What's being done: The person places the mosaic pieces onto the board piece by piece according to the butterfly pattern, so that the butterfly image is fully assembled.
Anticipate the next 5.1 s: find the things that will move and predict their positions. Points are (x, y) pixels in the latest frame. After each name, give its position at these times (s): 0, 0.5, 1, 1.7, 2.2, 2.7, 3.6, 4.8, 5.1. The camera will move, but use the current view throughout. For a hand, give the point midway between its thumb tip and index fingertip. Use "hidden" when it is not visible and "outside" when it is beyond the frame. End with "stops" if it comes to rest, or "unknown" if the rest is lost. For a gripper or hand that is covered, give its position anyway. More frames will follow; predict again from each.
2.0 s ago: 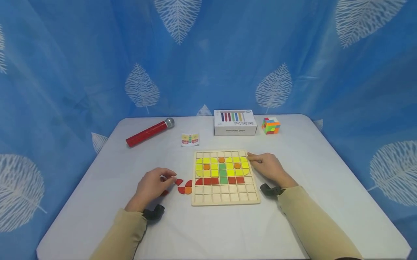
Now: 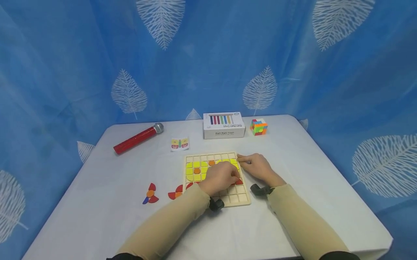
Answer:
red quarter-circle tile: (152, 187) (152, 187) (152, 187) (156, 181) (184, 190) (188, 195) stops
left hand: (240, 180) (221, 176) (148, 182) (161, 184) (185, 193) (188, 198) (190, 197) (171, 181) (164, 185)

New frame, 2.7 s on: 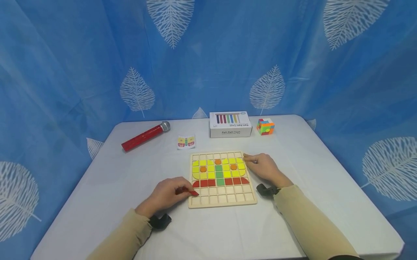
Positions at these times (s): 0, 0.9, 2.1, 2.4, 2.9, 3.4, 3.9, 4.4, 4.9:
orange round tile: (185, 193) (185, 193) (185, 193) (185, 193) (185, 193) (184, 191) (204, 192) stops
left hand: (194, 196) (196, 195) (177, 179) (170, 183) (187, 196) (187, 194) (205, 195) (208, 195) (202, 189)

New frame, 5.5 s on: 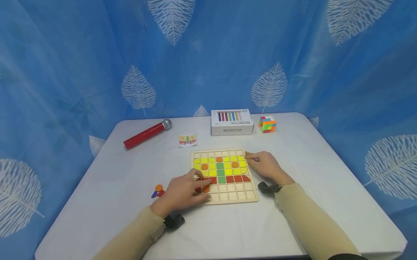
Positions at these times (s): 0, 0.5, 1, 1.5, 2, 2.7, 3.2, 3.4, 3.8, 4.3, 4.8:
red quarter-circle tile: (161, 194) (161, 194) (161, 194) (161, 194) (161, 194) (161, 194) (167, 196) (169, 195) (176, 188) (214, 185) (214, 187)
left hand: (211, 191) (213, 191) (170, 177) (162, 189) (162, 186) (164, 190) (170, 197) (169, 198) (177, 190) (216, 188) (219, 188)

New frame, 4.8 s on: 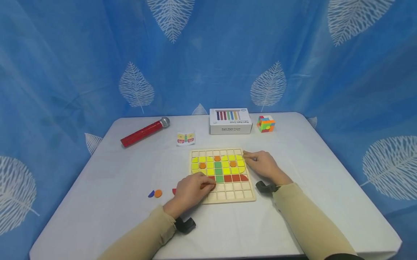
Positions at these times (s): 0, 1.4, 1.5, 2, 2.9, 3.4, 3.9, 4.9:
blue semicircle tile: (151, 194) (152, 193) (152, 192) (163, 183) (223, 186) (221, 185) stops
left hand: (217, 187) (151, 195) (152, 197) (164, 189) (223, 189) (224, 186) (202, 174) (193, 182)

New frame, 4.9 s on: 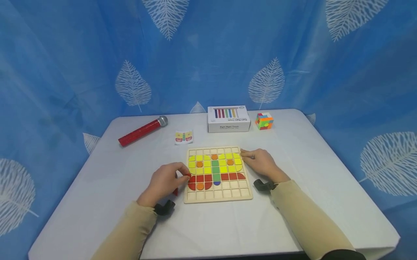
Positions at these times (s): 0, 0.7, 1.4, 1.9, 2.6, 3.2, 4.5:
red quarter-circle tile: (187, 176) (227, 187) stops
orange round tile: (158, 193) (158, 193) (158, 193) (158, 192) (192, 185) (234, 183) (233, 184)
left hand: (192, 181) (229, 191) (226, 188) (162, 190) (194, 186) (235, 183) (176, 192)

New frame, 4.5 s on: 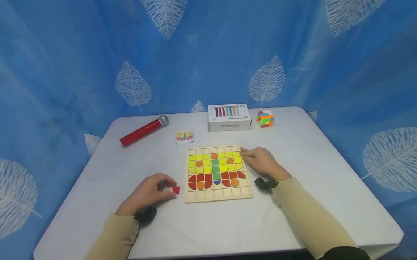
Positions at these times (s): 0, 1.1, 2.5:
red quarter-circle tile: (176, 190) (197, 183) hidden
left hand: (177, 192) (202, 188) unknown

